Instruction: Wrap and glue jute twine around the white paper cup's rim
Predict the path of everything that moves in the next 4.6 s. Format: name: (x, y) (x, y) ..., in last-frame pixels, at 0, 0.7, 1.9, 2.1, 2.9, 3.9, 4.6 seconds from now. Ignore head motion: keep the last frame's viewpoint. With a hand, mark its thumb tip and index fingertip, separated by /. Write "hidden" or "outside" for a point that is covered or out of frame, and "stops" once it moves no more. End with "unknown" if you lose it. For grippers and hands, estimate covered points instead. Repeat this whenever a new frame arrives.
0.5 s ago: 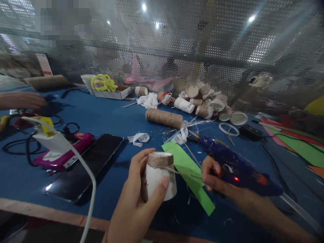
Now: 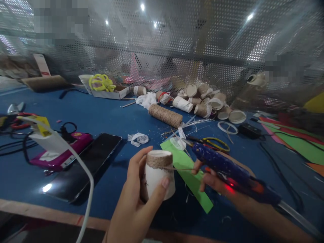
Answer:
blue hot glue gun: (233, 173) (224, 170) (227, 204) (228, 203) (229, 205) (233, 197) (234, 195)
left hand: (164, 170)/(150, 149) (160, 168)/(145, 150) (165, 177)/(155, 153) (159, 173)/(150, 152) (161, 175)/(152, 151) (161, 173)/(146, 149) (159, 173)/(145, 149)
right hand: (200, 174)/(200, 173) (198, 174)/(208, 174) (205, 204)/(218, 199) (204, 201)/(219, 197) (203, 197)/(220, 199) (203, 192)/(221, 197) (206, 193)/(223, 199)

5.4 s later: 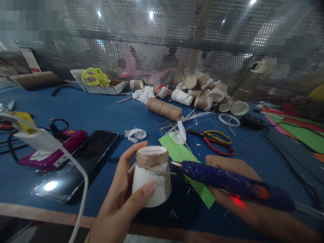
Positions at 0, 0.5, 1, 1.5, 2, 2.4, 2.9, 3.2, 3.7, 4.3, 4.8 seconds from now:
white paper cup wrapped with twine: (155, 175) (156, 176) (160, 179) (161, 185) (163, 187) (164, 188) (165, 190) (166, 187) (167, 183) (167, 186) (161, 179)
blue hot glue gun: (234, 184) (241, 169) (230, 175) (225, 169) (224, 167) (219, 166) (215, 164) (214, 164) (216, 163) (217, 165) (223, 166)
right hand: (207, 185)/(223, 194) (200, 170)/(205, 168) (187, 183)/(193, 178) (187, 177)/(193, 178) (187, 174)/(193, 177) (185, 176)/(191, 175) (183, 174)/(188, 171) (183, 178)/(193, 169) (184, 173)/(188, 167) (186, 174)/(190, 170) (188, 174)/(194, 175)

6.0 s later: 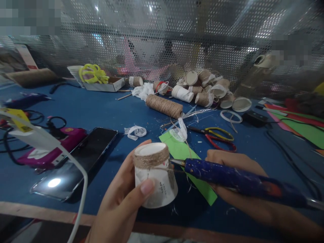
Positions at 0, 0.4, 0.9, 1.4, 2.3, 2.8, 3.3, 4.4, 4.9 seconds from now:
white paper cup wrapped with twine: (155, 175) (155, 176) (156, 174) (156, 172) (156, 171) (153, 172) (158, 176) (162, 182) (163, 186)
blue hot glue gun: (240, 182) (240, 179) (242, 182) (244, 186) (241, 189) (240, 184) (237, 173) (237, 170) (231, 166)
left hand: (153, 168)/(146, 146) (152, 167)/(148, 145) (148, 171)/(144, 145) (159, 168)/(146, 144) (166, 169)/(147, 144) (153, 167)/(142, 144) (159, 168)/(147, 145) (178, 176)/(156, 153) (179, 181)/(154, 155)
right hand: (205, 177)/(225, 188) (205, 179)/(224, 190) (208, 180)/(227, 190) (209, 180)/(233, 192) (206, 187)/(230, 194) (209, 181)/(228, 191) (187, 187)/(192, 164) (190, 176)/(196, 174) (187, 173)/(194, 172)

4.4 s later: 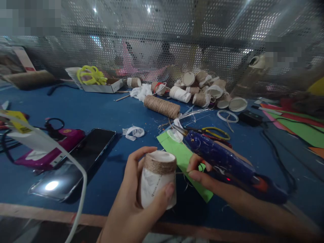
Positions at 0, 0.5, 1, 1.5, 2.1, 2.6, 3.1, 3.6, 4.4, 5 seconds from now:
white paper cup wrapped with twine: (158, 180) (159, 184) (160, 187) (162, 187) (162, 188) (162, 188) (163, 183) (161, 190) (158, 191) (159, 183)
blue hot glue gun: (230, 167) (225, 163) (220, 162) (216, 161) (214, 159) (212, 159) (215, 157) (230, 147) (282, 150) (229, 153)
spool of jute twine: (162, 107) (162, 107) (162, 107) (162, 107) (162, 107) (162, 107) (162, 107) (162, 107) (170, 106) (173, 107)
white ribbon scrap: (176, 132) (176, 132) (176, 132) (176, 132) (176, 132) (176, 132) (176, 132) (176, 132) (199, 134) (189, 154)
left hand: (175, 174)/(153, 153) (175, 178)/(152, 154) (174, 179)/(152, 153) (175, 179)/(155, 155) (176, 183)/(153, 154) (174, 180)/(155, 153) (178, 183)/(154, 148) (175, 192)/(155, 152) (165, 193)/(153, 150) (165, 176)/(151, 148)
right hand: (186, 174)/(192, 172) (184, 172)/(190, 171) (183, 172)/(189, 172) (182, 174)/(189, 171) (181, 176)/(189, 172) (182, 176)/(188, 169) (181, 173)/(189, 165) (194, 148)/(199, 151) (216, 145)/(221, 151) (191, 157)/(195, 152)

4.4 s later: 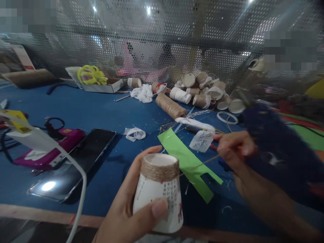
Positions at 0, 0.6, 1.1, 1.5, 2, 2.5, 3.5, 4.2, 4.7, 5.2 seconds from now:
white paper cup wrapped with twine: (159, 192) (160, 184) (151, 170) (148, 169) (149, 166) (152, 169) (154, 168) (154, 167) (152, 166) (151, 167)
blue hot glue gun: (281, 152) (229, 155) (231, 173) (242, 161) (236, 170) (234, 177) (236, 181) (236, 184) (233, 183) (239, 175)
white ribbon scrap: (200, 135) (190, 155) (191, 136) (191, 150) (192, 141) stops
left hand: (167, 194)/(154, 151) (166, 177)/(151, 148) (152, 162)/(137, 139) (151, 164)/(139, 140) (155, 164)/(140, 139) (154, 164)/(142, 141) (154, 168)/(142, 142) (163, 168)/(144, 141) (165, 164)/(141, 140) (160, 169)/(139, 143)
right hand: (216, 146)/(222, 153) (192, 158)/(196, 153) (185, 191)/(188, 176) (202, 162)/(208, 158) (197, 172)/(213, 177) (202, 173)/(222, 183) (205, 172)/(225, 183) (204, 176)/(228, 186) (203, 177)/(224, 185) (206, 168)/(220, 179)

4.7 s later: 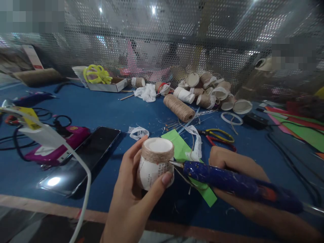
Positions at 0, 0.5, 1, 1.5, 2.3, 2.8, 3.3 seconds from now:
white paper cup wrapped with twine: (156, 165) (155, 166) (161, 170) (163, 180) (166, 190) (166, 193) (168, 196)
blue hot glue gun: (239, 185) (245, 177) (249, 173) (243, 165) (231, 164) (229, 168) (223, 168)
left hand: (169, 163)/(146, 139) (165, 168)/(143, 141) (170, 165)/(144, 139) (164, 169)/(152, 146) (172, 184)/(158, 153) (176, 188)/(156, 156) (176, 190)/(158, 156)
right hand: (208, 178)/(230, 187) (211, 169)/(226, 181) (200, 176)/(206, 171) (199, 174)/(206, 173) (192, 170)/(200, 172) (191, 173)/(197, 172) (189, 175)/(196, 173)

